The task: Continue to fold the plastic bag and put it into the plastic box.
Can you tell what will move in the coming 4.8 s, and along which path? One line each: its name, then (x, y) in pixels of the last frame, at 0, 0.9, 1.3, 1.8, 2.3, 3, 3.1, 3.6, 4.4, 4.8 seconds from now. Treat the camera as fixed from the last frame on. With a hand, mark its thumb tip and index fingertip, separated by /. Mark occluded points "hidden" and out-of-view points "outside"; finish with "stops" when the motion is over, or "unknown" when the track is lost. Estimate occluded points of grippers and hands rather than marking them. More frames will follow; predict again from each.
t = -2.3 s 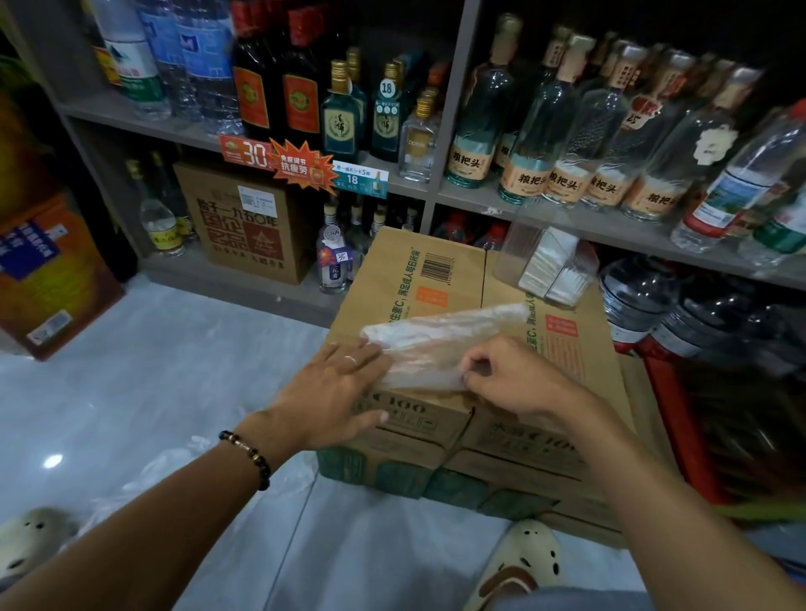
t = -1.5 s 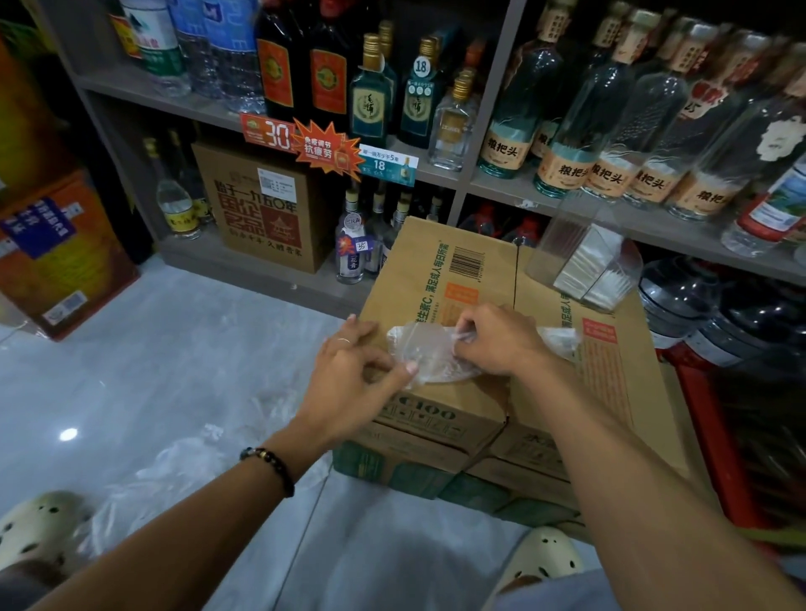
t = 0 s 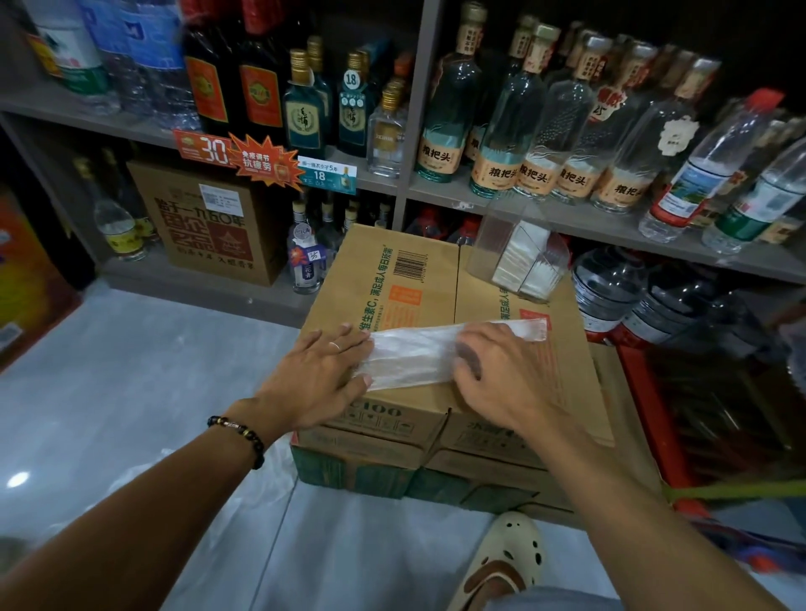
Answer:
left hand: (369, 375)/(373, 336) (389, 383)/(384, 369) (386, 370)/(387, 366) (365, 340)/(372, 337) (375, 372)/(369, 350) (369, 374)/(369, 350) (371, 376)/(368, 352) (351, 404)/(364, 385) (412, 435)/(428, 356) (394, 426)/(408, 356)
right hand: (456, 355)/(452, 331) (462, 386)/(449, 369) (456, 373)/(460, 364) (472, 340)/(474, 357) (466, 339)/(466, 351) (467, 376)/(475, 333) (486, 373)/(497, 332) (446, 374)/(445, 335) (454, 366)/(453, 380) (453, 355)/(446, 366)

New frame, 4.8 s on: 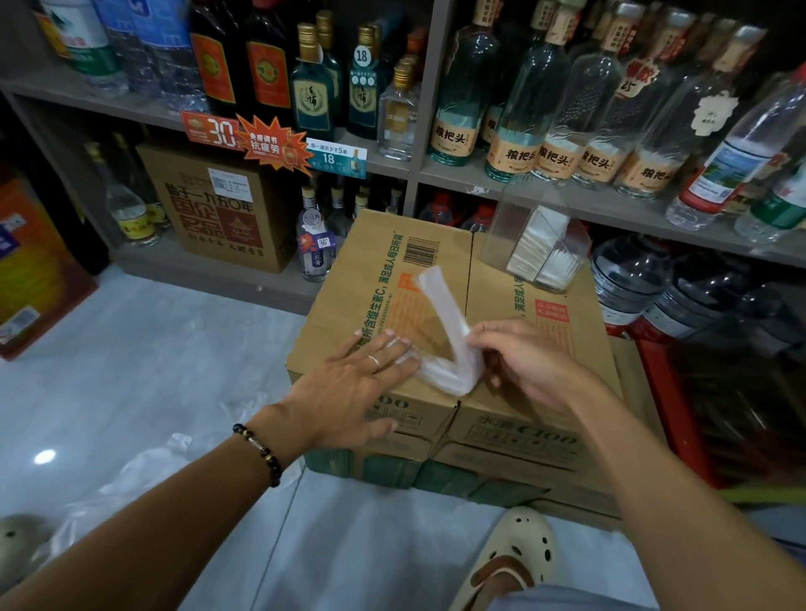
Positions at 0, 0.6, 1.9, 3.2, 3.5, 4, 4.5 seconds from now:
translucent plastic bag: (456, 353) (422, 361) (405, 348) (414, 359) (414, 354) (408, 361) (407, 364)
left hand: (401, 418)/(416, 346) (396, 389)/(377, 320) (482, 414)/(465, 349) (403, 437)/(410, 371) (389, 427)/(412, 363) (399, 393)/(386, 355) (407, 409)/(396, 356)
right hand: (463, 346)/(456, 357) (442, 353)/(437, 369) (455, 441)/(463, 357) (445, 380)/(437, 382) (423, 328)/(413, 330) (423, 351)/(419, 342) (401, 408)/(417, 336)

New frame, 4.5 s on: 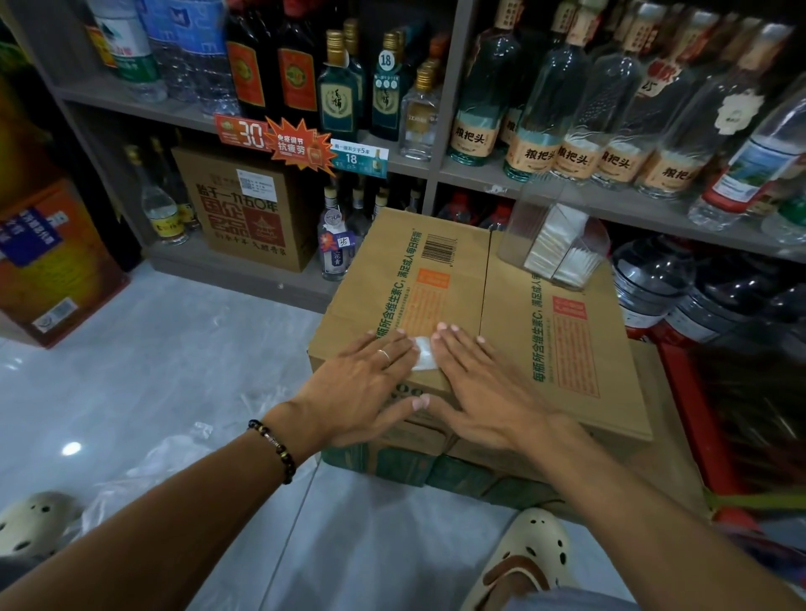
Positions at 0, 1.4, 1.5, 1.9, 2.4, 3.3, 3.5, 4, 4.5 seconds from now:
translucent plastic bag: (424, 353) (384, 374) (391, 364) (494, 314) (603, 256) (618, 237) (632, 230) (657, 228) (646, 258)
clear ribbed plastic box: (557, 237) (557, 237) (557, 237) (557, 237) (567, 234) (605, 180) (629, 162) (666, 151) (651, 191)
left hand: (424, 395)/(414, 346) (365, 371)/(360, 386) (373, 362)/(371, 376) (472, 317)/(468, 324) (544, 247)/(538, 198) (580, 193)/(571, 144) (605, 167)/(605, 106) (643, 152)/(652, 83) (635, 190)/(652, 134)
right hand: (418, 394)/(435, 327) (395, 414)/(400, 333) (404, 375)/(428, 314) (517, 314)/(515, 307) (633, 251)/(629, 245) (664, 200)/(650, 204) (710, 174)/(685, 171) (673, 272)/(660, 233) (649, 290)/(642, 273)

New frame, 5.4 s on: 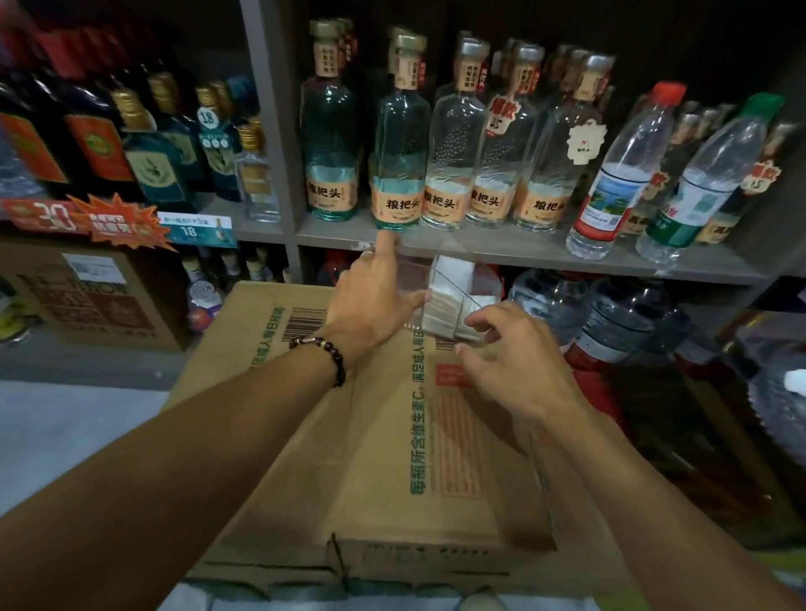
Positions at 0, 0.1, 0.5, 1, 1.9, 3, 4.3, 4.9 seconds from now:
translucent plastic bag: hidden hidden hidden hidden outside outside outside (215, 543)
left hand: (429, 292)/(397, 250) (403, 297)/(381, 273) (179, 522)/(150, 522) outside outside outside (146, 553)/(153, 466) (107, 412)/(107, 437)
right hand: (457, 345)/(462, 321) (441, 349)/(446, 324) (219, 441)/(235, 411) outside outside outside/(16, 603) (146, 524)/(153, 388) (289, 420)/(308, 431)

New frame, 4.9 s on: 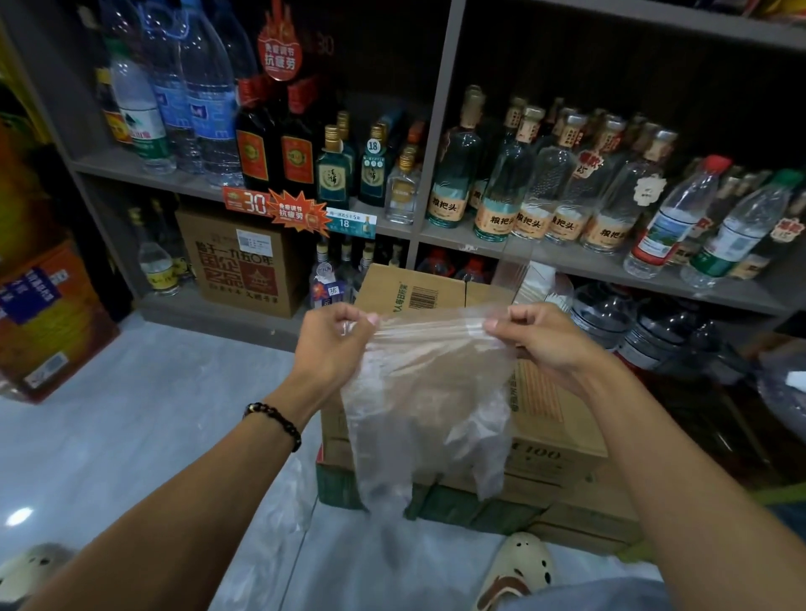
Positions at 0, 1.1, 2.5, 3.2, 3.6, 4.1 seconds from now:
translucent plastic bag: (428, 391) (437, 356) (439, 351) (430, 364) (412, 369) (403, 361)
left hand: (378, 313)/(372, 327) (371, 295)/(368, 304) (412, 370)/(396, 336) (397, 403)/(395, 384) (366, 452)/(374, 381) (362, 445)/(373, 381)
right hand: (475, 330)/(480, 340) (506, 302)/(510, 280) (473, 406)/(473, 369) (435, 402)/(434, 404) (434, 354)/(434, 363) (404, 341)/(408, 345)

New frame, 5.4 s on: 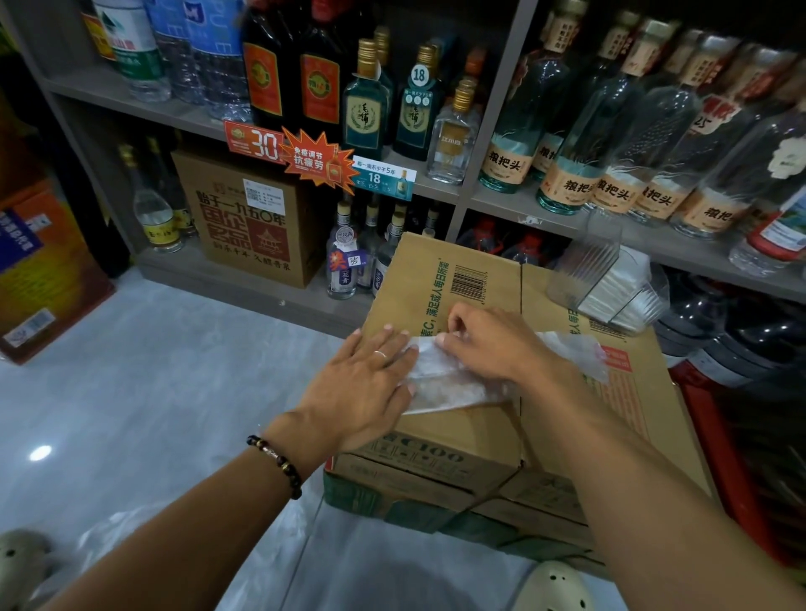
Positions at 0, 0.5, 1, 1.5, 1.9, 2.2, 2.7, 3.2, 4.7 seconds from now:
translucent plastic bag: (463, 378) (462, 368) (483, 366) (470, 369) (471, 370) (472, 372) (481, 378) (468, 366) (471, 375)
left hand: (412, 381)/(418, 338) (405, 386)/(399, 342) (406, 388)/(402, 339) (408, 388)/(401, 337) (409, 392)/(402, 339) (410, 391)/(402, 338) (440, 417)/(417, 377) (394, 342)/(394, 342) (416, 415)/(396, 362)
right hand: (440, 334)/(451, 333) (506, 319)/(506, 304) (535, 358)/(528, 364) (527, 340)/(523, 339) (526, 369)/(532, 329) (528, 389)/(521, 345) (520, 403)/(515, 405) (527, 368)/(530, 381) (527, 399)/(543, 353)

